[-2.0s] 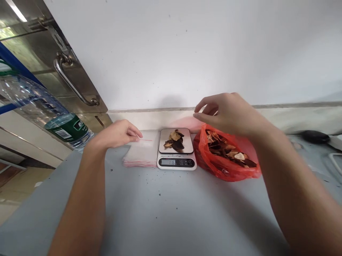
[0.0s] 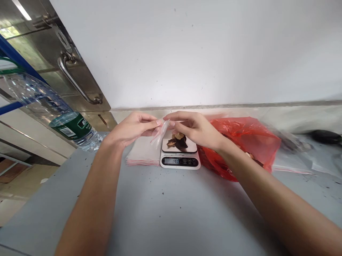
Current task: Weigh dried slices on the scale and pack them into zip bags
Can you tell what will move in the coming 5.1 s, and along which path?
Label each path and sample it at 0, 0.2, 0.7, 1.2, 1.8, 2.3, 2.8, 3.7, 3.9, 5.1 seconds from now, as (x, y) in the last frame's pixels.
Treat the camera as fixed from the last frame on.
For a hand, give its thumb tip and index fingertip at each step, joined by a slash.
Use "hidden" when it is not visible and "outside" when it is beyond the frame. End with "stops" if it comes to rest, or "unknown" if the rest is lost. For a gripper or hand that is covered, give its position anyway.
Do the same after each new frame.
clear zip bag: (159, 132) (163, 127) (173, 127) (150, 136) (158, 140) (147, 141) (150, 143) (177, 132) (184, 130) (186, 139)
portion of dried slices: (178, 142) (178, 142) (178, 142) (176, 138) (181, 129) (141, 151) (143, 154) (178, 151) (184, 143) (187, 152)
left hand: (167, 123)/(163, 131) (165, 119)/(162, 127) (185, 150)/(177, 104) (157, 146)/(155, 126) (170, 155)/(167, 132) (161, 142)/(159, 129) (168, 148)/(165, 133) (191, 127)/(193, 128) (181, 122)/(179, 127) (186, 122)/(184, 129)
right hand: (168, 122)/(164, 126) (169, 126)/(177, 129) (166, 134)/(169, 124) (177, 146)/(173, 134) (180, 135)/(172, 132) (171, 134)/(166, 130) (175, 128)/(171, 127) (197, 114)/(209, 121) (203, 116)/(204, 106) (193, 127)/(205, 133)

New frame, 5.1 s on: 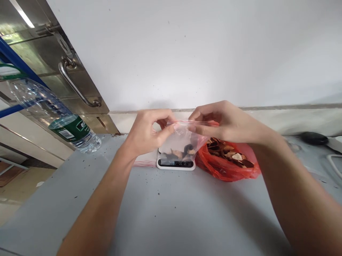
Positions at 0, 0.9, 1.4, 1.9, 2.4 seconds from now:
clear zip bag: (179, 141) (182, 138) (185, 134) (338, 88) (276, 147)
portion of dried slices: (179, 153) (181, 151) (176, 148) (294, 84) hidden
left hand: (179, 125)/(177, 131) (170, 120)/(174, 127) (191, 112)/(194, 117) (231, 135)/(236, 138) (231, 149)/(218, 147)
right hand: (185, 129)/(197, 135) (195, 123)/(202, 128) (197, 135)/(207, 142) outside/(312, 94) (267, 140)/(255, 131)

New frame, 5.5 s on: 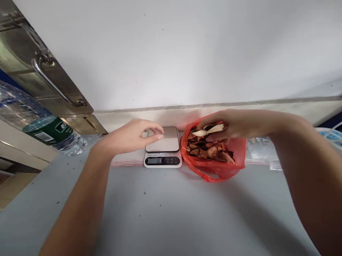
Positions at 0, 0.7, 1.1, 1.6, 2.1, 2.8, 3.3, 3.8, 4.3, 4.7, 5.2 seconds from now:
clear zip bag: hidden hidden (127, 153) (127, 154) (125, 140) (130, 139) (140, 133) (142, 132) (133, 139) (140, 142) (142, 143)
portion of dried slices: (208, 130) (156, 139) (157, 142) (157, 141) (157, 141) (157, 141) (157, 141) (157, 141) (156, 139) (157, 138) (161, 136)
left hand: (164, 136)/(162, 137) (130, 145)/(131, 140) (123, 168)/(129, 156) (125, 155)/(125, 158) (124, 138)/(120, 144) (136, 139)/(128, 142) (140, 123)/(137, 132) (150, 148)/(150, 117) (136, 151)/(137, 128) (143, 155)/(145, 135) (147, 155)/(147, 134)
right hand: (201, 136)/(189, 137) (166, 141)/(157, 141) (168, 143)/(153, 135) (167, 128)/(163, 128) (168, 129)/(164, 131) (157, 131)/(150, 128) (154, 136)/(146, 135) (139, 131)/(150, 129) (156, 148)/(159, 138) (167, 145)/(166, 140) (166, 139)/(166, 138)

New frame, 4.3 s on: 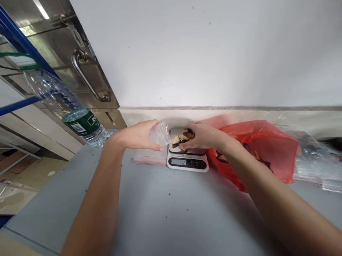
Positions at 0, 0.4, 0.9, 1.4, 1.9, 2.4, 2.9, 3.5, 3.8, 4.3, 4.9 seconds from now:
clear zip bag: (159, 136) (166, 139) (167, 141) (170, 136) (160, 138) (148, 140) (149, 142) (162, 143) (167, 137) (191, 131) (194, 135)
portion of dried slices: (183, 139) (188, 137) (193, 136) (184, 135) (155, 144) (136, 150) (138, 152) (154, 154) (166, 150) (193, 148) (196, 147)
left hand: (164, 148)/(162, 126) (171, 153)/(169, 133) (175, 154)/(171, 132) (184, 151)/(177, 130) (181, 145)/(174, 126) (161, 146)/(154, 133) (161, 147)/(154, 137) (178, 151)/(174, 132) (183, 142)/(182, 124) (191, 123)/(191, 115) (184, 118)/(182, 123)
right hand: (181, 148)/(183, 137) (195, 146)/(196, 140) (195, 139)/(194, 138) (187, 136)/(176, 129) (178, 133)/(175, 125) (178, 147)/(182, 133) (176, 139)/(174, 139) (181, 137)/(175, 136) (176, 121)/(171, 116) (194, 117)/(205, 120) (213, 125)/(226, 130)

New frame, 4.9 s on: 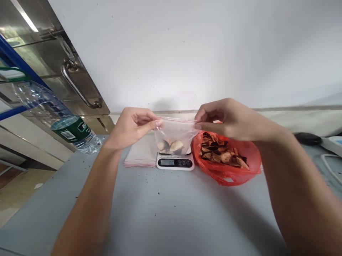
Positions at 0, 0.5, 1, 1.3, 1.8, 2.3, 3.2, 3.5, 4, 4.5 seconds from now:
clear zip bag: (175, 137) (181, 139) (185, 141) (183, 140) (174, 137) (227, 123) (294, 144) stops
portion of dried slices: (170, 146) (176, 150) (181, 150) (181, 151) (169, 147) (206, 127) (277, 132) stops
red plastic bag of dried slices: (227, 155) (227, 155) (227, 155) (227, 155) (227, 155) (227, 155) (227, 155) (233, 151) (233, 154) (238, 151)
left hand: (165, 122)/(164, 127) (178, 126)/(175, 131) (178, 125)/(177, 131) (177, 123)/(173, 131) (166, 117)/(167, 122) (200, 100)/(213, 100) (220, 149)/(219, 147) (208, 160)/(200, 155) (188, 156)/(190, 158) (211, 166)/(210, 166)
right hand: (190, 128)/(201, 131) (191, 130)/(204, 134) (182, 132)/(199, 137) (178, 131)/(195, 136) (190, 134)/(205, 136) (229, 121)/(214, 116) (272, 132)/(261, 122) (223, 157)/(216, 152) (215, 163)/(205, 150) (219, 153)/(223, 149)

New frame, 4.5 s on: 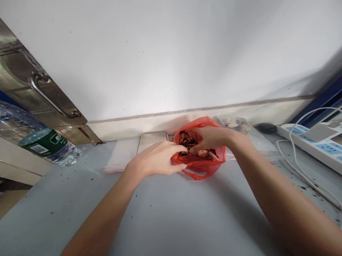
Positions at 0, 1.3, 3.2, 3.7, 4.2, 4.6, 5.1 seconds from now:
portion of dried slices: hidden (194, 136) (156, 142) stops
dark dried slice: hidden hidden hidden hidden hidden (184, 134) (163, 149)
red plastic bag of dried slices: (199, 148) (199, 146) (187, 151) stops
left hand: (181, 164)/(179, 164) (172, 155)/(176, 163) (129, 160)/(129, 154) (131, 160)/(130, 153) (134, 157)/(133, 152) stops
right hand: (190, 151)/(193, 147) (192, 143)/(187, 137) (183, 146)/(190, 145) unknown

